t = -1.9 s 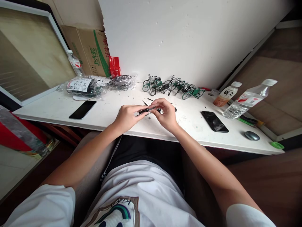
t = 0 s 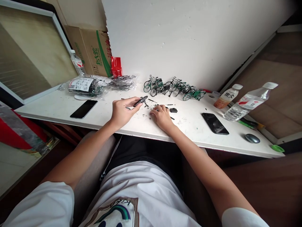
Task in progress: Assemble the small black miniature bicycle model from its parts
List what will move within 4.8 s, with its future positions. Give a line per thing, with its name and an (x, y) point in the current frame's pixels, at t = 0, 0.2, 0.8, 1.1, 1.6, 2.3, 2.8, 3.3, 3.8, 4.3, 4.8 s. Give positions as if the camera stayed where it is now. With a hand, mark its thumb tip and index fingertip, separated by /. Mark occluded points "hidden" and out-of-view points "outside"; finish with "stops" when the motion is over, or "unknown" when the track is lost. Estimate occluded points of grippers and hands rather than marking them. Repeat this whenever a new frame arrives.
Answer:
black miniature bicycle frame: (136, 103) (136, 103) (136, 103) (136, 103) (136, 102) (136, 102) (138, 102) (144, 105) stops
miniature spoked bicycle wheel: (141, 102) (143, 104) (144, 106) (144, 106) (143, 106) (143, 105) (143, 106) (145, 105) stops
left hand: (143, 104)/(141, 99) (144, 107)/(144, 101) (143, 109)/(146, 104) (143, 108)/(146, 104) (143, 108)/(145, 103) (143, 108)/(145, 103) (146, 109)/(146, 103) (148, 110)/(146, 104) (151, 110)/(149, 106) stops
right hand: (153, 113)/(150, 113) (152, 114)/(151, 114) (152, 114)/(152, 114) (154, 112)/(154, 112) (153, 113)/(151, 111) (153, 114)/(151, 111) (153, 114)/(152, 114) (158, 109)/(155, 108) (152, 106)/(150, 108) stops

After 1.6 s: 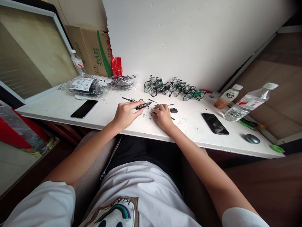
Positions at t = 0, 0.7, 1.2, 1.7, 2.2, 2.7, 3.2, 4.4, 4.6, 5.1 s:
black miniature bicycle frame: (136, 102) (136, 102) (139, 102) (144, 105) (145, 108) (144, 108) (145, 107) (143, 102) (143, 102) (144, 104)
miniature spoked bicycle wheel: (143, 106) (143, 105) (143, 106) (146, 105) (148, 106) (148, 105) (147, 105) (149, 105) stops
left hand: (144, 108)/(145, 103) (143, 108)/(145, 103) (147, 109)/(146, 103) (148, 110)/(146, 104) (152, 110)/(149, 106) stops
right hand: (153, 113)/(151, 111) (153, 114)/(151, 112) (153, 114)/(153, 114) (158, 109)/(155, 108) (152, 106)/(150, 108) (152, 107)/(151, 108) (152, 108)/(150, 107) (150, 109)/(148, 107) stops

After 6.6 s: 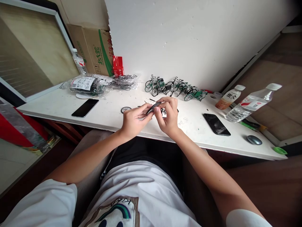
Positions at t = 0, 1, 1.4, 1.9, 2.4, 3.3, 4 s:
black miniature bicycle frame: (149, 110) (148, 108) (147, 108) (147, 108) (143, 103) (141, 103) (145, 106)
left hand: (156, 113)/(154, 109) (152, 111)/(153, 108) (152, 112)/(153, 108) (152, 112)/(153, 109) (149, 109)/(151, 106) (147, 110)/(149, 105) (150, 110)/(150, 107)
right hand: (157, 108)/(157, 110) (155, 108)/(154, 109) (155, 109)/(154, 110) (155, 108)/(154, 110) (152, 110)/(154, 106) (151, 108)/(151, 110) (152, 110)/(151, 109)

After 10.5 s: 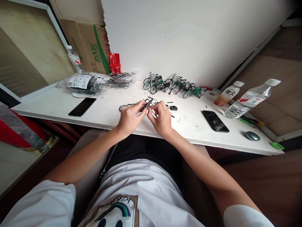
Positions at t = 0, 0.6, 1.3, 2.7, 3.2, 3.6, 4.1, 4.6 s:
black miniature bicycle frame: (143, 104) (140, 102) (140, 102) (143, 104) (141, 103) (152, 110) (150, 108) (149, 106)
miniature spoked bicycle wheel: (146, 105) (144, 104) (146, 104) (146, 104) (145, 105) (145, 100) (138, 96) (137, 99)
left hand: (147, 108)/(148, 106) (146, 107)/(147, 105) (145, 108)/(147, 103) (148, 108)/(149, 106) (149, 108)/(148, 105) (150, 104)/(147, 97) (140, 95)/(139, 97) (139, 97)/(137, 98)
right hand: (149, 109)/(151, 110) (148, 105)/(150, 109) (149, 104)/(150, 110) (150, 108)/(151, 109) (149, 106)/(151, 109) (158, 101)/(155, 100) (163, 100)/(154, 97) (151, 106)/(151, 104)

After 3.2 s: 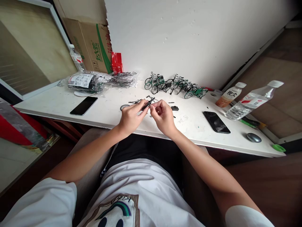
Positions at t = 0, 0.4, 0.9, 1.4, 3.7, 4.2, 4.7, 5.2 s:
black miniature bicycle frame: (143, 103) (153, 110) (151, 108) (150, 105) (154, 107) (154, 108) (151, 109) (148, 109)
miniature spoked bicycle wheel: (146, 105) (146, 99) (140, 96) (138, 99) (144, 108) (144, 109) (141, 113) (137, 113)
left hand: (151, 108)/(150, 105) (152, 103)/(148, 97) (142, 95)/(140, 97) (141, 96)/(138, 97) (87, 96)/(79, 98) (111, 99)/(107, 93) (142, 114)/(138, 99) (143, 112)/(141, 110)
right hand: (151, 106)/(152, 109) (160, 101)/(157, 100) (165, 100)/(155, 97) (153, 106)/(153, 104) (159, 102)/(159, 104) (159, 102)/(159, 105) (156, 105)/(157, 105) (153, 106)/(153, 107)

